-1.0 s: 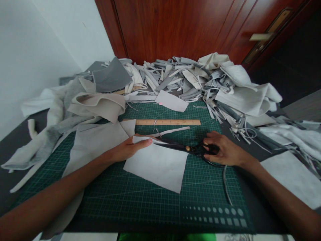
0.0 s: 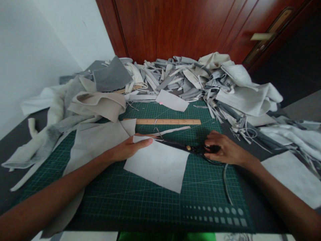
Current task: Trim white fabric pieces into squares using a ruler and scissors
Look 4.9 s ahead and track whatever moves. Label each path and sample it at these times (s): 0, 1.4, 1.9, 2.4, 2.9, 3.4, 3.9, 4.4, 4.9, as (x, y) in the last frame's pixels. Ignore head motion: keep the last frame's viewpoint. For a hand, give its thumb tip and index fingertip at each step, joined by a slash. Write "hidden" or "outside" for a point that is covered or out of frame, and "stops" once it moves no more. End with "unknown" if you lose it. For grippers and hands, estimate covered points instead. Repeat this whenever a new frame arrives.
black tailor's scissors: (193, 149) (190, 148) (190, 149) (190, 150) (191, 150) (191, 150) (197, 144) (192, 148) (187, 148)
white rectangular fabric piece: (159, 164) (161, 167) (161, 167) (161, 168) (161, 169) (161, 169) (161, 168) (163, 167) (166, 168)
left hand: (154, 141)/(159, 145) (156, 146)/(162, 148) (156, 145)/(162, 148) (155, 146)/(158, 152) (156, 147)/(159, 154) (156, 146)/(156, 156) (157, 145)/(159, 145) (158, 143)/(154, 144) (161, 145)/(162, 139)
right hand: (202, 156)/(212, 155) (201, 156)/(207, 154) (200, 156)/(208, 153) (200, 157)/(209, 155) (200, 158)/(210, 155) (200, 156)/(211, 156) (204, 151)/(211, 152) (203, 155)/(210, 155) (198, 157)/(205, 156)

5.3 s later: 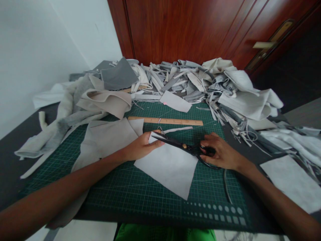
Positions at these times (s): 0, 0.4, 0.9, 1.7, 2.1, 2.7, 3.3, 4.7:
black tailor's scissors: (189, 148) (189, 148) (189, 148) (193, 143) (187, 148) (180, 147) (188, 137) (219, 119)
white rectangular fabric piece: (168, 165) (167, 166) (167, 166) (168, 167) (168, 168) (168, 169) (169, 168) (162, 146)
left hand: (164, 142)/(165, 138) (164, 142)/(164, 139) (165, 142)/(165, 139) (165, 142)/(163, 144) (165, 142)/(167, 141) (168, 142)/(170, 143) (166, 142)/(167, 145) (104, 103)/(114, 119)
right hand: (198, 157)/(206, 156) (198, 156)/(207, 157) (197, 156)/(207, 158) (200, 151)/(211, 155) (196, 155)/(205, 156) (189, 156)/(198, 157) (194, 146)/(207, 153) (216, 136)/(212, 144)

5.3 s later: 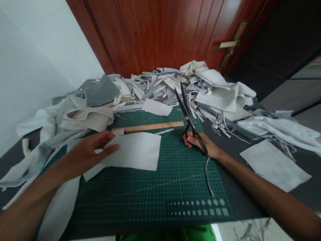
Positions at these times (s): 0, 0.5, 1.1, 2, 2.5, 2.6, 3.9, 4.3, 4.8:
black tailor's scissors: (189, 121) (188, 124) (179, 134) (178, 141) (196, 130) (197, 130) (190, 145) stops
white rectangular fabric piece: (134, 151) (136, 170) (161, 173) (157, 173) (147, 169) (143, 168) (146, 170) stops
left hand: (120, 147)/(114, 145) (141, 136)/(137, 136) (154, 154)/(157, 143) (156, 146)/(159, 145) (148, 144)/(150, 145) (144, 144)/(147, 145) (142, 146)/(147, 144) stops
right hand: (186, 138)/(192, 145) (187, 140)/(192, 145) (184, 143)/(187, 143) (188, 148)/(191, 143) (197, 144)/(203, 141) (198, 144)/(204, 141) (199, 152)/(203, 149) stops

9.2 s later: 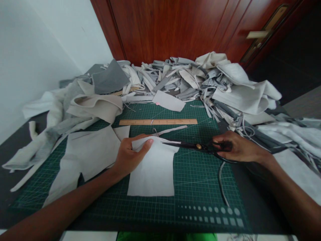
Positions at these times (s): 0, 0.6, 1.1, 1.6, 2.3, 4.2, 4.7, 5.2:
black tailor's scissors: (203, 147) (199, 147) (200, 149) (199, 147) (221, 131) hidden (209, 151) (205, 151)
white rectangular fabric piece: (153, 167) (152, 167) (152, 170) (152, 172) (150, 168) (148, 172) (148, 174) (152, 178)
left hand: (152, 141)/(154, 144) (151, 141)/(153, 142) (153, 142)/(156, 141) (154, 144)/(157, 144) (151, 139)/(151, 141) (150, 145)/(154, 142) (151, 145)/(155, 143) (156, 147)/(153, 147)
right hand: (214, 156)/(224, 152) (213, 157)/(221, 154) (214, 158)/(218, 155) (211, 154)/(222, 153) (227, 150)/(229, 148) unknown

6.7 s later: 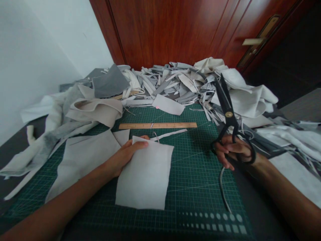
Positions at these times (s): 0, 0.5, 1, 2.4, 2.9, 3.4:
black tailor's scissors: (230, 118) (217, 125) (192, 166) stops
white rectangular fabric piece: (145, 173) (104, 180) (85, 165) hidden hidden (142, 174)
left hand: (151, 144)/(149, 146) (140, 154)/(130, 151) (125, 127)/(110, 128) unknown
right hand: (224, 146)/(224, 153) (231, 162)/(212, 160) (226, 209)/(212, 198) (205, 202)/(206, 192) (203, 195)/(205, 191) (205, 197)/(205, 191)

